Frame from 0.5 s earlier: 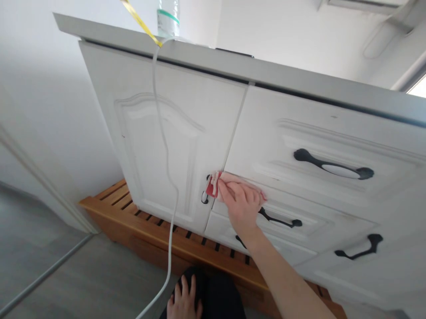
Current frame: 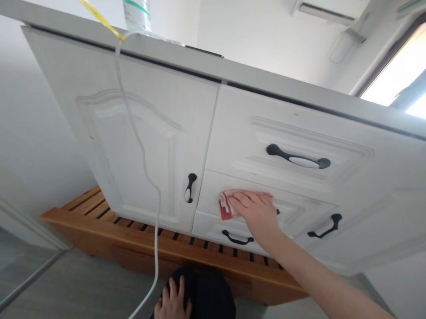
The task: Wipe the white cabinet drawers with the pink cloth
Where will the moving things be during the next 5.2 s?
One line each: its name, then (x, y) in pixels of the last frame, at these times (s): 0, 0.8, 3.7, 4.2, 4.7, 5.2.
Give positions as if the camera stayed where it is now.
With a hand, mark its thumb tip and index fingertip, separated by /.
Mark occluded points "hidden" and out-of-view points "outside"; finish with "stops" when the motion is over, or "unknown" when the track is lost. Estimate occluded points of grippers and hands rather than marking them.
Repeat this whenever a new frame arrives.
pink and red cloth: (236, 201) (223, 183) (293, 246) (298, 277) outside outside
white drawer with black handle: (236, 234) (236, 234) (236, 234) (239, 234) (238, 284) outside
left hand: (182, 300)/(182, 277) (182, 302)/(183, 277) (191, 296)/(197, 267) (243, 254)/(248, 239) outside/(248, 303) outside
right hand: (240, 203)/(229, 197) (239, 191)/(231, 178) (304, 260)/(297, 244) unknown

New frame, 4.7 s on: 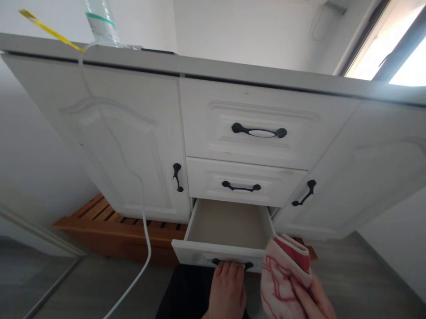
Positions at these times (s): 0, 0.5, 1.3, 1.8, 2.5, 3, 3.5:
pink and red cloth: (284, 276) (269, 292) (212, 219) (200, 214) (203, 215) hidden hidden
white drawer with black handle: (232, 255) (231, 285) (229, 287) (228, 290) (230, 287) (229, 290) (232, 287)
left hand: (243, 286)/(242, 269) outside/(244, 303) (237, 312)/(245, 301) (240, 306)/(245, 303) (241, 316)/(246, 301) stops
right hand: (288, 279)/(285, 263) (276, 285)/(274, 268) (209, 213)/(208, 212) (200, 215)/(193, 208) (206, 225)/(204, 229) unknown

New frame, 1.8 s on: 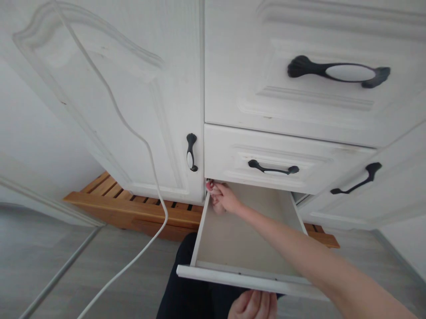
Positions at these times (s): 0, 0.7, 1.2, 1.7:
left hand: (268, 299)/(272, 295) (271, 311)/(276, 296) (268, 311)/(275, 299) (266, 308)/(275, 297)
right hand: (217, 198)/(208, 191) (225, 210)/(223, 215) unknown

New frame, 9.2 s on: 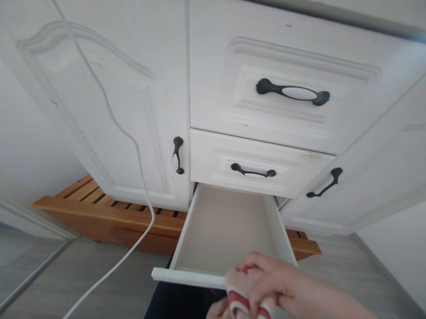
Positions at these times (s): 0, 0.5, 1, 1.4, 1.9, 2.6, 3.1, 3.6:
pink and red cloth: (246, 293) (262, 245) (271, 219) (276, 205) (187, 187) (265, 212) (203, 198) (197, 210)

